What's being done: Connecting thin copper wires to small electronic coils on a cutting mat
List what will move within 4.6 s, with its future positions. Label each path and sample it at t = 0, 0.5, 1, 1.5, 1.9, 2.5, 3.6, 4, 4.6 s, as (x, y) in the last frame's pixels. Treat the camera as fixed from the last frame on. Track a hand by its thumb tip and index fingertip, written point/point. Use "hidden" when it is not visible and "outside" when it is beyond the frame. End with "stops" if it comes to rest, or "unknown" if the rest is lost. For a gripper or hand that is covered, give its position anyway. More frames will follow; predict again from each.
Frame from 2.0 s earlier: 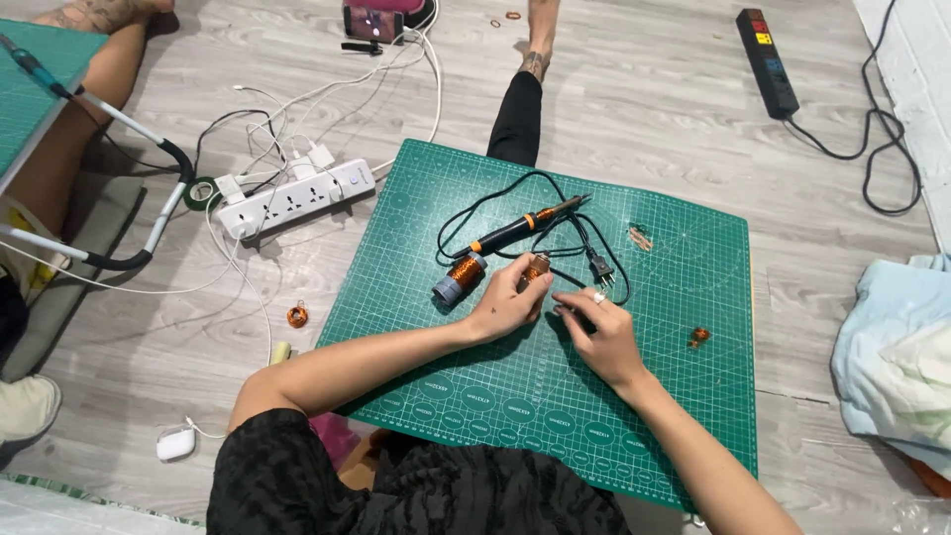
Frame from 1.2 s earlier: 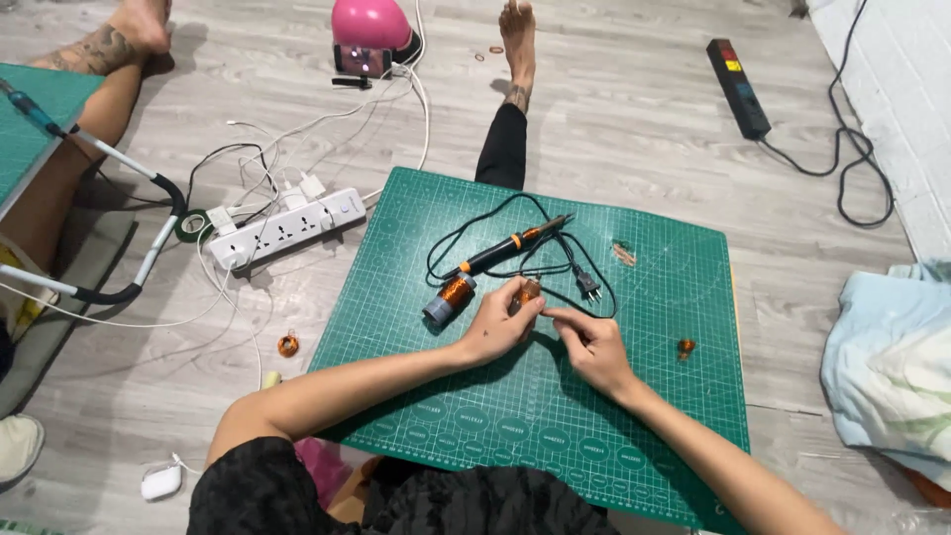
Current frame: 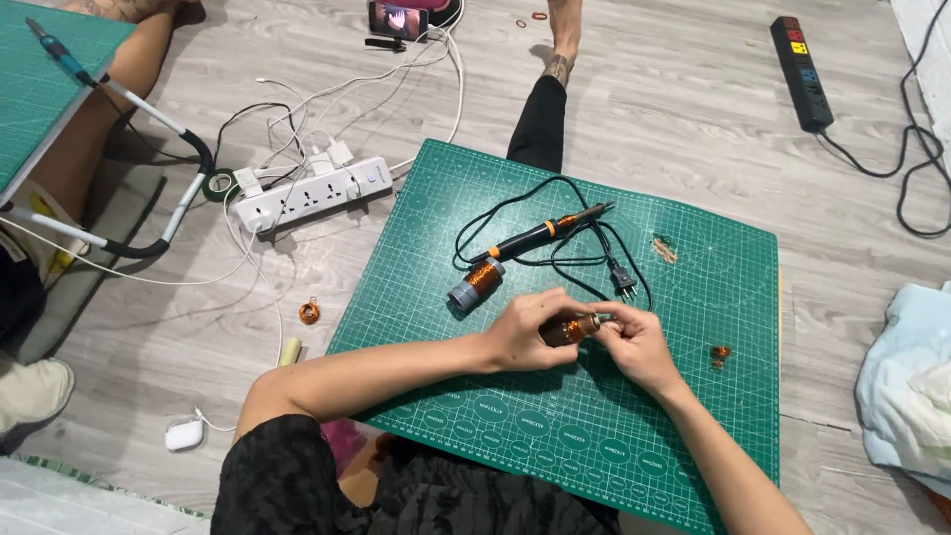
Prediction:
brown cylindrical core with copper winding: (572, 328) (574, 334) (583, 328) (581, 319) (581, 321) (586, 342) (587, 325) (592, 350) (587, 316)
left hand: (580, 337)/(594, 311) (578, 343)/(591, 324) (577, 336)/(578, 308) (574, 336)/(574, 307) (579, 334)/(586, 310) (576, 351)/(577, 326) (585, 336)/(586, 314) (588, 358)/(589, 337) (580, 328)/(584, 301)
right hand: (593, 328)/(582, 308) (604, 324)/(580, 311) (599, 327)/(586, 314) (596, 326)/(587, 303) (596, 331)/(585, 320) (607, 311)/(608, 312) (606, 331)/(592, 324) (607, 313)/(602, 318) (596, 324)/(592, 328)

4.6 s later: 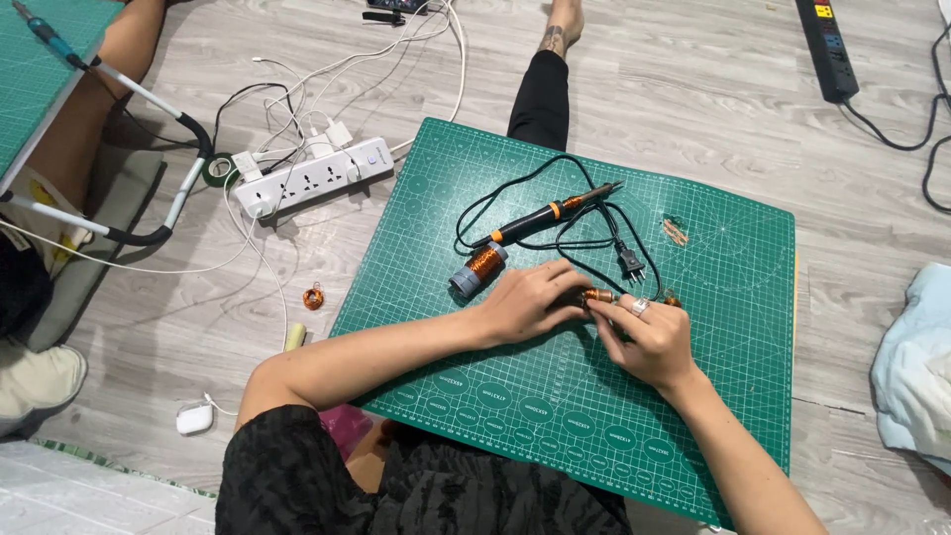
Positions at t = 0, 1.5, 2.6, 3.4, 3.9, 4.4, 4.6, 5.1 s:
brown cylindrical core with copper winding: (590, 297) (583, 289) (592, 301) (582, 285) (578, 287) (573, 274) stops
left hand: (583, 310)/(586, 283) (584, 304)/(584, 274) (584, 316)/(590, 282) (561, 290)/(566, 269) (572, 292)/(581, 274) (576, 285)/(584, 276) (579, 284)/(582, 278) (581, 291)/(583, 281)
right hand: (599, 306)/(595, 310) (598, 303)/(590, 308) (592, 314)/(582, 310) (584, 314)/(575, 308) (594, 313)/(586, 308) stops

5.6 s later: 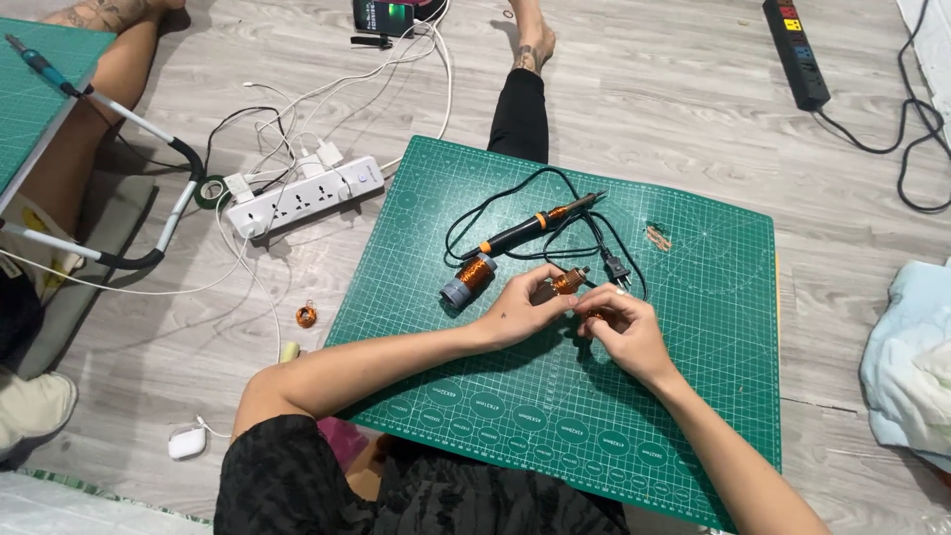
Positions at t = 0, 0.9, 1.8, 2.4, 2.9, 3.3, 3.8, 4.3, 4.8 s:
brown cylindrical core with copper winding: (562, 284) (564, 282) (564, 282) (559, 276) (563, 279) (560, 269) (554, 270) (554, 278) (543, 270)
small copper wire coil: (584, 330) hidden hidden (593, 320) (611, 315) (611, 293) (606, 293) (599, 301) (591, 294)
left hand: (579, 298)/(574, 287) (575, 298)/(573, 287) (577, 296)/(576, 286) (575, 287)/(573, 278) (575, 288)/(575, 279) (567, 281)/(572, 279) (568, 284)/(568, 281) (578, 296)/(573, 283) (568, 284)/(562, 274)
right hand: (587, 318)/(578, 309) (588, 315)/(575, 312) (586, 316)/(574, 315) (591, 309)/(580, 298) (583, 310)/(580, 302) (596, 294)/(603, 278) (592, 298)/(609, 283) (582, 302)/(595, 288) (582, 301)/(593, 290)

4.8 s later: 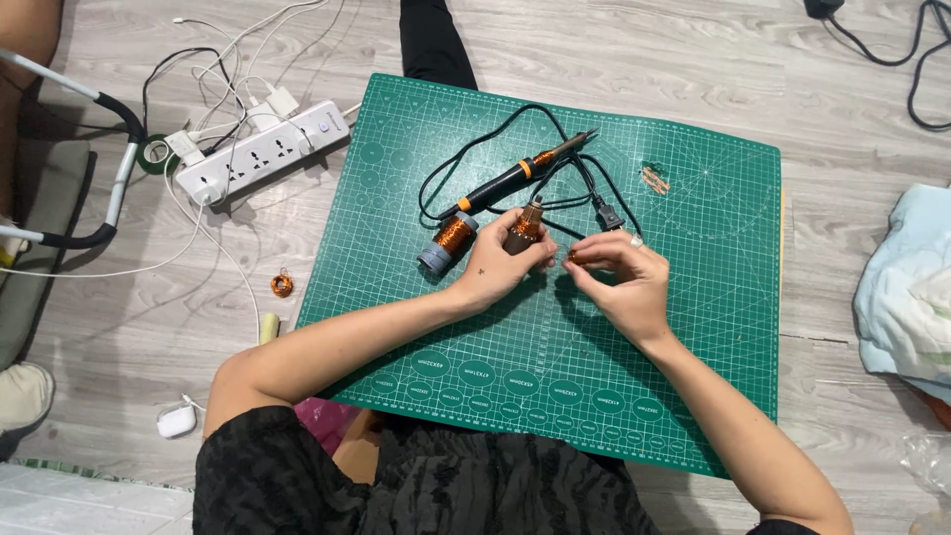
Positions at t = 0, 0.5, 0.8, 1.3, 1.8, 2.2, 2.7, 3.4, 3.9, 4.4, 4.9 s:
small copper wire coil: (575, 254) hidden hidden hidden hidden hidden hidden hidden hidden (713, 242) (713, 242)
left hand: (551, 244)/(543, 233) (549, 231)/(537, 222) (550, 232)/(538, 222) (545, 226)/(537, 221) (541, 223)/(532, 216) (541, 223)/(532, 216) (549, 237)/(539, 227) (546, 235)/(535, 226) (540, 232)/(533, 222) (547, 237)/(538, 225) (550, 239)/(550, 234)
right hand: (566, 262)/(577, 249) (577, 255)/(580, 248) (583, 253)/(588, 247) (594, 245)/(589, 242) (626, 237)/(609, 217) (684, 243)/(672, 239) (743, 232)/(729, 238) (798, 219)/(773, 211) (672, 230)/(653, 186) (570, 247)/(564, 242) (582, 245)/(567, 246)

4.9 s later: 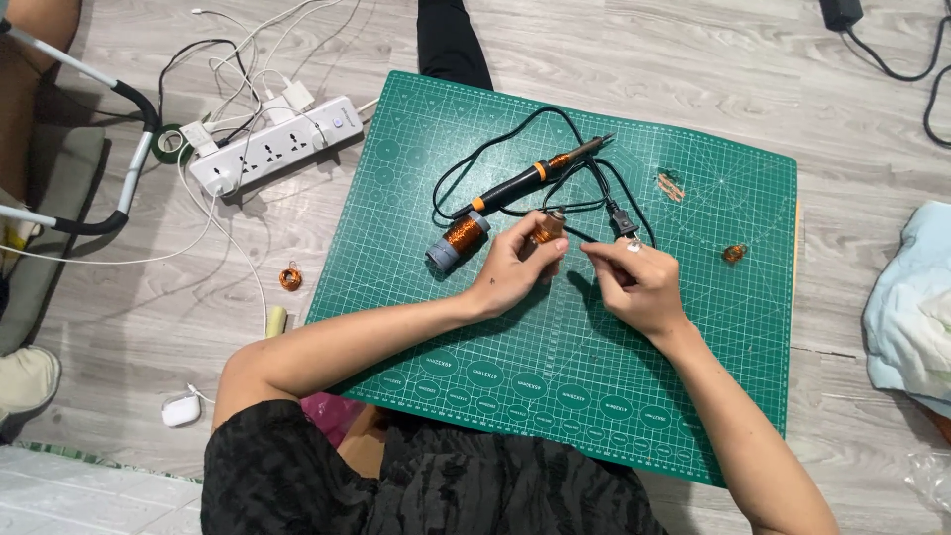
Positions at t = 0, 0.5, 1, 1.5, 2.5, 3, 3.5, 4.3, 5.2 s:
brown cylindrical core with copper winding: (544, 232) (579, 301) (587, 316) (575, 259) (582, 311) (577, 283) (567, 264) (575, 294) (558, 250)
left hand: (565, 242)/(565, 237) (585, 330)/(594, 286) (580, 343)/(594, 271) (582, 279)/(570, 250) (584, 334)/(597, 276) (585, 305)/(581, 276) (578, 278)/(568, 252) (577, 311)/(579, 276) (573, 263)/(566, 233)
right hand: (597, 249)/(583, 250) (599, 267)/(593, 264) (610, 260)/(609, 265) (605, 269)/(601, 271) (601, 275)/(611, 281) (603, 284)/(604, 285) (603, 279)/(596, 279) (596, 276)/(604, 280) (591, 279)/(576, 276)

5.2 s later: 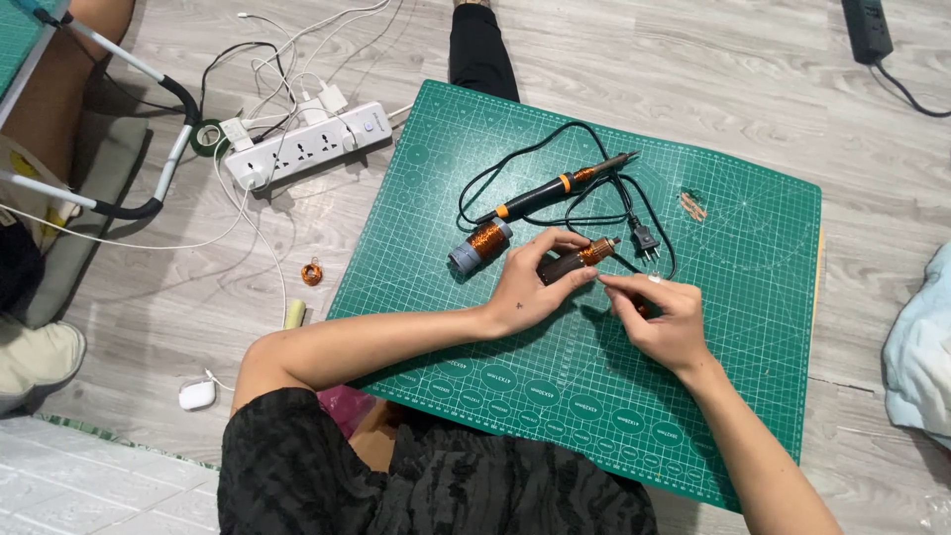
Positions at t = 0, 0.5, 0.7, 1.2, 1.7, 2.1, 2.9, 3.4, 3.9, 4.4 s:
brown cylindrical core with copper winding: (582, 257) (585, 257) (583, 254) (585, 253) (575, 249) (575, 247) (569, 248) (571, 248) (559, 240) (561, 239)
small copper wire coil: (642, 308) (642, 308) (642, 308) hidden hidden hidden (649, 288) (644, 293) (640, 298) hidden
left hand: (597, 271)/(591, 241) (603, 280)/(587, 237) (600, 274)/(588, 238) (574, 247)/(593, 235) (587, 259)/(592, 257) (587, 258)/(591, 258) (584, 260)/(586, 261) (582, 259)/(587, 256) (573, 248)/(579, 246) (573, 250)/(578, 247)
right hand: (613, 288)/(599, 284) (623, 285)/(608, 287) (625, 284)/(610, 283) (617, 280)/(607, 275) (621, 274)/(609, 274) (632, 265)/(623, 261) (627, 271)/(623, 272) (627, 296)/(630, 293) (623, 297)/(615, 292) (656, 269)/(657, 266)

